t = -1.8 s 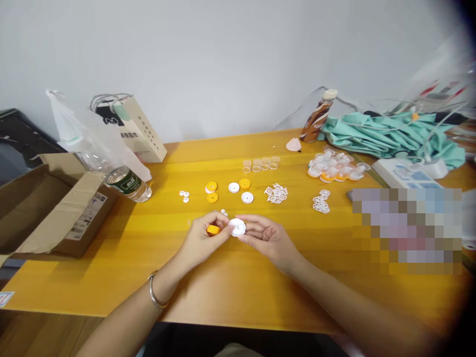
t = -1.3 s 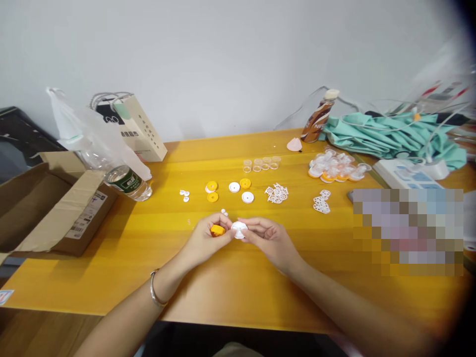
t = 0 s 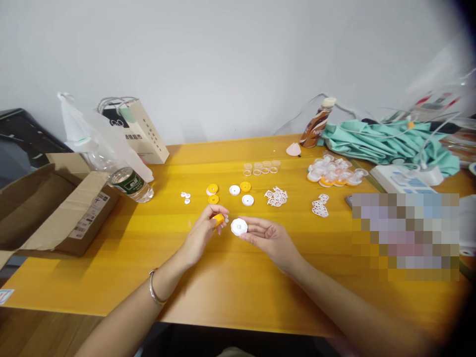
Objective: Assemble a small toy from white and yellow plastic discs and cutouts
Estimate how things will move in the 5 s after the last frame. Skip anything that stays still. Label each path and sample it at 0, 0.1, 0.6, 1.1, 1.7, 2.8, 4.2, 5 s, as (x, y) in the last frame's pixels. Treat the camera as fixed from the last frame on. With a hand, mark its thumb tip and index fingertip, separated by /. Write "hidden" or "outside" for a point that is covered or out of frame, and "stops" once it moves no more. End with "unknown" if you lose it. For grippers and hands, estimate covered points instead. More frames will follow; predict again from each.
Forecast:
yellow plastic disc: (218, 218) (221, 216) (217, 237) (224, 240) (223, 241) (212, 215) (235, 229) (236, 236)
white plastic disc: (239, 227) (239, 227) (240, 227) (239, 230) (240, 232) (241, 225) (244, 230) (243, 237)
left hand: (218, 218)/(227, 213) (219, 218)/(228, 210) (235, 236)/(241, 226) (232, 232)/(236, 226) (233, 236)/(237, 229) (211, 213)/(225, 202) (239, 242)/(242, 219) (241, 253)/(243, 228)
right hand: (241, 236)/(238, 218) (242, 236)/(239, 218) (242, 237)/(238, 217) (241, 234)/(236, 220) (242, 232)/(238, 221) (243, 231)/(240, 216) (242, 240)/(239, 224) (242, 244)/(239, 232)

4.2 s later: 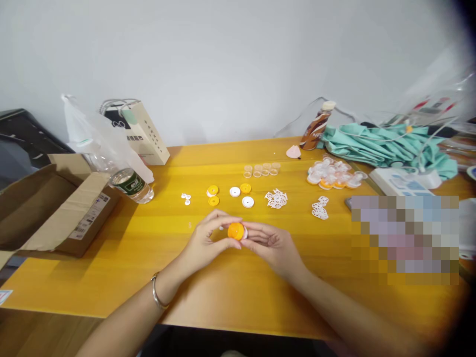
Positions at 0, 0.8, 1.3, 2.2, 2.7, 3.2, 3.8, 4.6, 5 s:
yellow plastic disc: (236, 231) (236, 238) (236, 239) (238, 237) (236, 235) (242, 235) (245, 236) (246, 238) (244, 242)
left hand: (240, 244)/(243, 220) (241, 255)/(243, 229) (240, 254)/(245, 231) (236, 244)/(245, 227) (239, 243)/(245, 225) (242, 234)/(244, 230) (250, 243)/(252, 233) (248, 242)/(249, 227) (244, 236)/(246, 224)
right hand: (243, 242)/(239, 226) (242, 246)/(239, 234) (241, 247)/(238, 237) (243, 244)/(240, 233) (242, 237)/(238, 227) (244, 235)/(243, 229) (245, 233)/(248, 231) (318, 197)/(317, 195) (289, 195)/(288, 194)

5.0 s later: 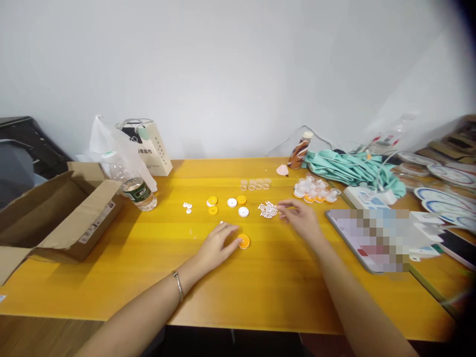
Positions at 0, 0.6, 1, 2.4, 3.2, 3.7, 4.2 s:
white patterned cutout: (281, 209) (248, 238) (249, 235) (243, 233) stops
left hand: (241, 240)/(242, 230) (257, 203)/(263, 205) (259, 205)/(261, 206) (241, 237)/(243, 227) (242, 235)/(241, 231) (244, 234)/(241, 234) (240, 237)/(242, 233)
right hand: (278, 206)/(277, 205) (252, 240)/(248, 230) (251, 233)/(252, 231) (247, 236)/(244, 227) (244, 234)/(245, 225) (245, 235)/(249, 229) (244, 233)/(245, 233)

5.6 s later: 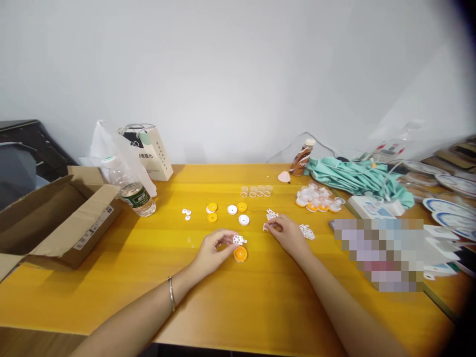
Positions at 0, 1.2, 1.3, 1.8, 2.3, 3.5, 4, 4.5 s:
white patterned cutout: (238, 240) (240, 243) (241, 244) (243, 248) (242, 243) (239, 242) stops
left hand: (238, 245)/(239, 237) (241, 247)/(243, 240) (241, 248)/(243, 242) (241, 252)/(247, 244) (239, 246)/(239, 244) (240, 246)/(243, 238) (240, 246)/(242, 239) (240, 244)/(239, 234)
right hand: (266, 223)/(267, 227) (248, 241)/(248, 243) (246, 242)/(247, 243) (244, 244)/(244, 246) (245, 241)/(241, 238) (245, 244)/(241, 231) (243, 243)/(241, 236) (243, 242)/(244, 243)

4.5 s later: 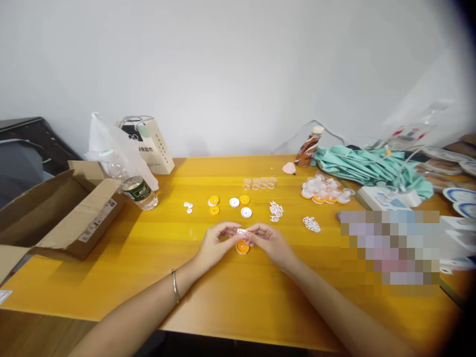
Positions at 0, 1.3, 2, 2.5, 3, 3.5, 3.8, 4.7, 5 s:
yellow plastic disc: (242, 247) (243, 243) (243, 242) (244, 238) (246, 234) (248, 235) (248, 235) (253, 244) (254, 245)
clear plastic dome cap: (247, 184) (247, 184) (247, 184) (247, 184) (247, 184) (246, 183) (234, 211) (248, 228) (251, 229)
left hand: (241, 236)/(241, 227) (240, 240)/(242, 236) (242, 241)/(247, 244) (241, 236)/(243, 233) (243, 192)/(244, 186) (247, 183)/(244, 175) (233, 211)/(231, 200) (248, 236)/(249, 221) (245, 234)/(253, 220)
right hand: (244, 235)/(245, 236) (241, 250)/(241, 239) (240, 249)/(241, 242) (241, 244)/(240, 235) (244, 240)/(243, 229) (246, 244)/(244, 230) (245, 239)/(243, 229) (248, 250)/(244, 237) (250, 250)/(246, 237)

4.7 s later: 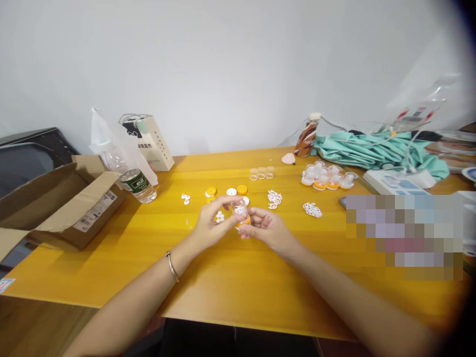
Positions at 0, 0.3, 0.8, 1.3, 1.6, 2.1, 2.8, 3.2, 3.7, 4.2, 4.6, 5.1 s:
left hand: (239, 215)/(241, 199) (236, 211)/(243, 198) (240, 212)/(245, 201) (241, 212)/(248, 202) (244, 212)/(240, 205) (235, 205)/(243, 200) (242, 211)/(243, 205) (236, 206)/(244, 199) (234, 203)/(242, 197) (233, 201)/(251, 202) (237, 207)/(249, 200) (233, 203)/(249, 203)
right hand: (239, 229)/(237, 218) (241, 228)/(238, 216) (240, 226)/(242, 219) (241, 226)/(240, 221) (239, 226)/(242, 220) (245, 220)/(242, 223) (240, 224)/(244, 221) (241, 222)/(241, 220) stops

